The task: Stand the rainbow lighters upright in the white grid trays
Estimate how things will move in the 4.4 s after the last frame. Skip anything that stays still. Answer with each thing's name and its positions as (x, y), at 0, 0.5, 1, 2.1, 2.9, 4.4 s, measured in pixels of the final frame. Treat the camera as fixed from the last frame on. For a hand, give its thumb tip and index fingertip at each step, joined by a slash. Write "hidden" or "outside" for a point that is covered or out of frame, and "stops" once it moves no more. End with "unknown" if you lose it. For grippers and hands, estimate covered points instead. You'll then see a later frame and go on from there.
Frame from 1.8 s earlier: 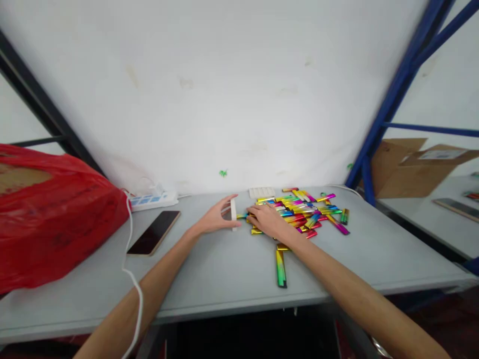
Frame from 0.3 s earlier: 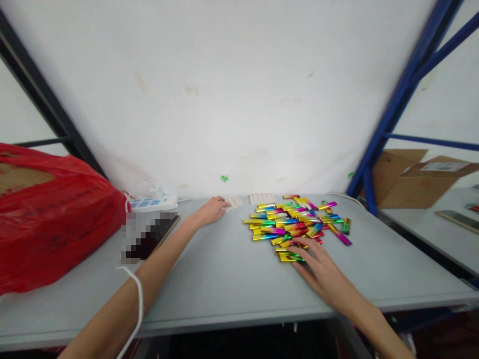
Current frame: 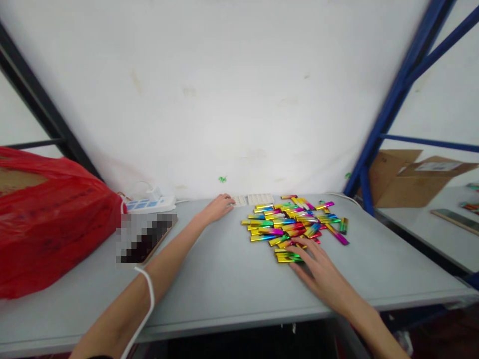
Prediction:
white grid tray: (261, 199) (261, 199) (245, 202) (241, 232) (241, 237) (232, 232)
green-gold lighter: hidden hidden hidden (232, 200) (226, 212) (202, 222)
left hand: (231, 207)/(234, 206) (250, 205)/(250, 203) (232, 207)/(232, 209) (231, 246)/(235, 219) (229, 253)/(228, 230) (220, 247)/(217, 229)
right hand: (294, 262)/(286, 249) (295, 262)/(287, 246) (295, 262)/(291, 257) (244, 198)/(248, 202) (245, 199)/(242, 216) (253, 219)/(252, 221)

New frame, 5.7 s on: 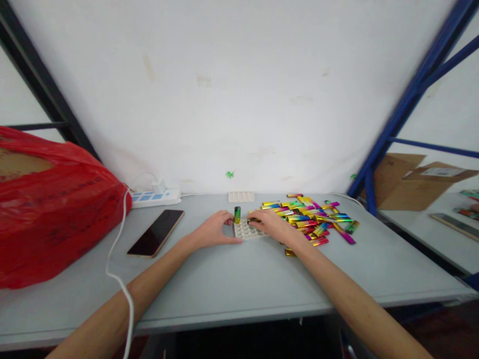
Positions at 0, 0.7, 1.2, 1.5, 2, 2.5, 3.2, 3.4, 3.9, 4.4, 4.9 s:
green-gold lighter: (253, 219) (258, 209) (260, 209) (249, 210) (239, 216) stops
right hand: (250, 224)/(247, 223) (256, 199)/(257, 212) (258, 198)/(261, 217) (247, 206)/(245, 213) (238, 218)/(240, 221) (237, 221)/(241, 220) (269, 213)/(268, 206) (268, 210)/(268, 207) (270, 208)/(269, 207) (261, 196)/(265, 206) (261, 193)/(266, 214)

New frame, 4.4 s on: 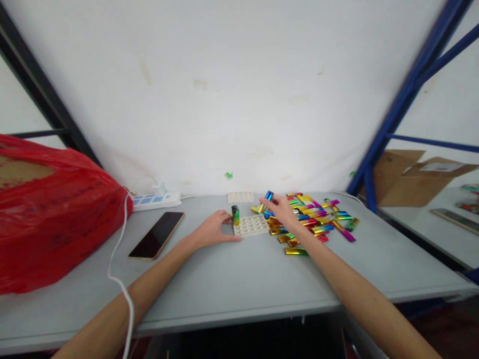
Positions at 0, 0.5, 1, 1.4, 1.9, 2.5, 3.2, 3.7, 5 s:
blue-gold lighter: (266, 200) (265, 207) (254, 211) (242, 218) (237, 218) stops
gold lighter: hidden hidden hidden hidden hidden hidden (274, 201) (261, 196) (264, 207)
right hand: (260, 196)/(264, 207) (260, 194)/(265, 214) (253, 200)/(247, 217) (237, 215)/(247, 225) (235, 225)/(242, 224) (273, 204)/(267, 202) (272, 205)/(270, 202) (265, 197)/(272, 198) (254, 204)/(265, 215)

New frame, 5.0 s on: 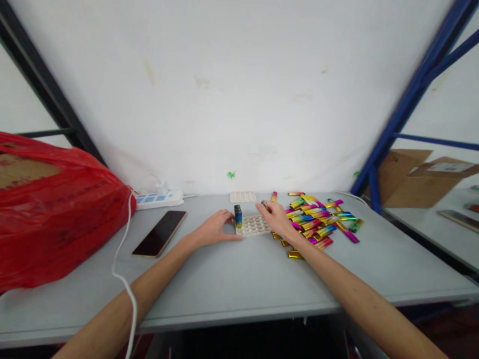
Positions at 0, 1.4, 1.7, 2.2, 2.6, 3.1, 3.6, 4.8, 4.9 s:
gold lighter: (266, 206) (235, 223) stops
red-gold lighter: (274, 197) (274, 197) (273, 203) (277, 197) (275, 194) (267, 206) (252, 215) (239, 227) (232, 228)
right hand: (256, 203)/(267, 215) (270, 203)/(267, 198) (272, 202)/(272, 205) (279, 200)/(275, 193) (269, 190)/(268, 199) (260, 201)/(266, 213) (246, 213)/(254, 223) (241, 222)/(246, 222) (253, 210)/(256, 213)

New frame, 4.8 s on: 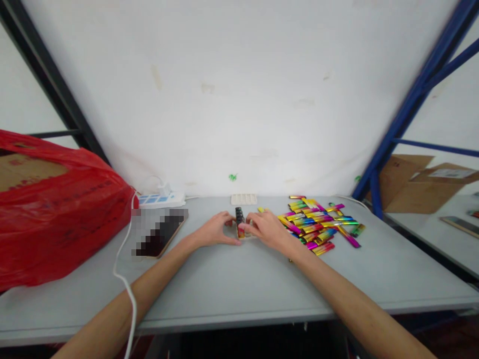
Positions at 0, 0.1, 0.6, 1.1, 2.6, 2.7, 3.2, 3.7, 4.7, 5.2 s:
blue-gold lighter: hidden hidden (269, 212) (267, 203) (265, 213) (265, 213) (256, 217) (250, 217) stops
blue-gold lighter: (264, 214) (264, 214) (264, 214) (264, 214) hidden hidden hidden hidden (267, 207) (266, 204)
right hand: (242, 224)/(247, 225) (254, 213)/(257, 215) (272, 216)/(276, 216) (266, 201)/(268, 205) (255, 210)/(266, 222) (256, 210)/(266, 221) (252, 213)/(257, 222) (250, 219)/(253, 224) (267, 209)/(265, 203) (265, 203)/(267, 197)

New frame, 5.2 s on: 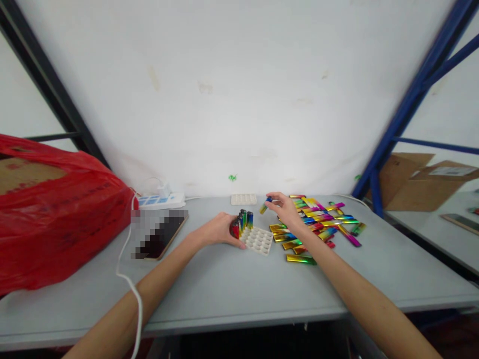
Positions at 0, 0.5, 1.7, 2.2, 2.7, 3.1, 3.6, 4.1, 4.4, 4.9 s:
blue-gold lighter: (266, 204) (265, 207) (263, 210) (252, 219) (248, 221) stops
red-gold lighter: (297, 196) (297, 196) (297, 196) (297, 196) (297, 196) (297, 196) (297, 195) (296, 198) (291, 193) (269, 206)
right hand: (265, 203)/(267, 197) (264, 200)/(262, 198) (255, 208)/(258, 217) (249, 217)/(257, 226) (246, 223)/(254, 227) (275, 202)/(279, 208) (298, 196)/(297, 195) (292, 200)/(296, 201) (288, 194)/(289, 195) (267, 196)/(266, 201)

